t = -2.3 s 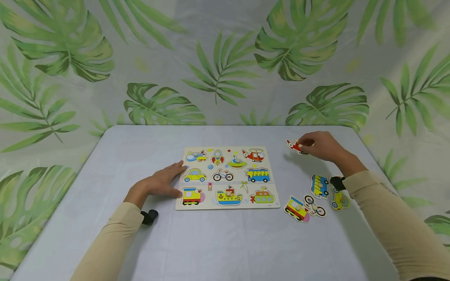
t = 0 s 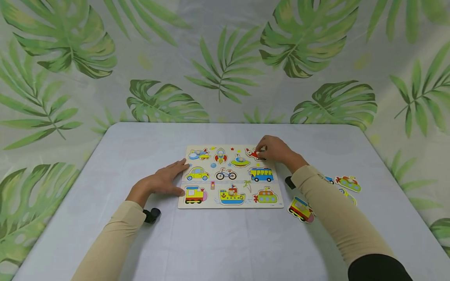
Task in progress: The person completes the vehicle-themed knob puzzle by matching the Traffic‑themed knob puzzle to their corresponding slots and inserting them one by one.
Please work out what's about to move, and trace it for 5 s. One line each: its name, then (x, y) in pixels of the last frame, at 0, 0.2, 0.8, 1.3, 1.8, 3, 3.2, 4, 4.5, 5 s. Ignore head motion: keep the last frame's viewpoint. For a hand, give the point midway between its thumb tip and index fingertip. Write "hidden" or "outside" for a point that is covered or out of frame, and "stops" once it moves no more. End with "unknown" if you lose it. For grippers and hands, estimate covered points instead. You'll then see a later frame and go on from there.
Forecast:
green submarine puzzle piece: (348, 183) (348, 183) (348, 183) (348, 183) (348, 183) (349, 183) (349, 182) (328, 164) (296, 177) (270, 194)
right hand: (259, 154) (259, 154) (268, 146) (328, 150) (350, 173) (349, 181) (351, 179) (329, 162) (298, 173) (275, 190)

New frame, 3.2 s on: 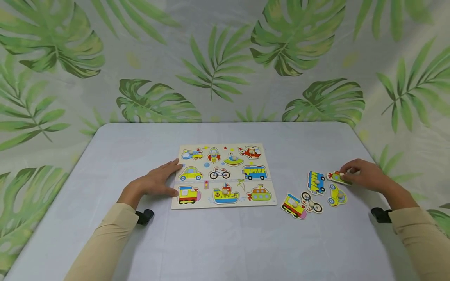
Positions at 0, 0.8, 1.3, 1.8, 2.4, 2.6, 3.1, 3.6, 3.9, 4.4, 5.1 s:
green submarine puzzle piece: (340, 178) (320, 160) (288, 174) (263, 192) (260, 196) stops
right hand: (341, 175) (321, 159) (290, 171) (268, 188) (261, 195) (261, 195) (261, 193) (260, 193) (280, 180) (321, 177) (316, 181)

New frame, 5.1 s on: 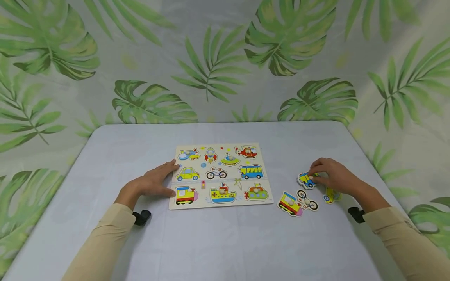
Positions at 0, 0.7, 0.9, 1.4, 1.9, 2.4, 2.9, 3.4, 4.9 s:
blue bus puzzle piece: (309, 180) (306, 179) (305, 178) (298, 171) (276, 168) (255, 169) (251, 172) stops
right hand: (312, 179) (306, 178) (306, 176) (299, 169) (277, 167) (258, 168) (252, 170) (252, 171) (326, 180)

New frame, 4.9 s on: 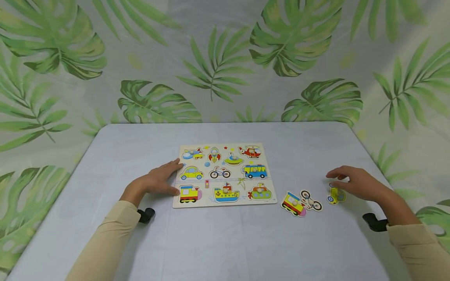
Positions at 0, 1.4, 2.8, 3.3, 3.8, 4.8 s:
yellow car puzzle piece: (336, 194) (336, 195) (301, 157) (262, 155) (223, 162) (191, 173)
right hand: (330, 181) (337, 194) (304, 154) (264, 151) (225, 160) (194, 171)

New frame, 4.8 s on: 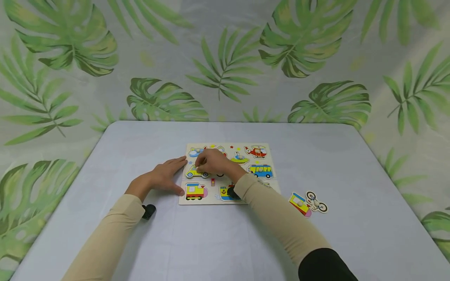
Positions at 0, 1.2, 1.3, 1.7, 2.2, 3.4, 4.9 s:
red and yellow train puzzle piece: (300, 205) (300, 205) (300, 205) (300, 205) (300, 205) (299, 201) (198, 191)
right hand: (200, 169) (204, 167) (212, 165) (264, 164) (300, 180) (302, 201) (204, 187)

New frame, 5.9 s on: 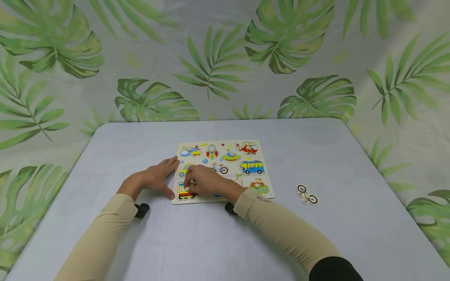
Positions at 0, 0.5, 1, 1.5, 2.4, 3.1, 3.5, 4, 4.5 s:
bicycle puzzle piece: (307, 195) (307, 195) (307, 195) (307, 195) (303, 190) (297, 182) (259, 167) (219, 168) (217, 169)
right hand: (190, 189) (191, 188) (236, 180) (302, 188) (300, 192) (296, 180) (261, 168) (223, 168) (218, 169)

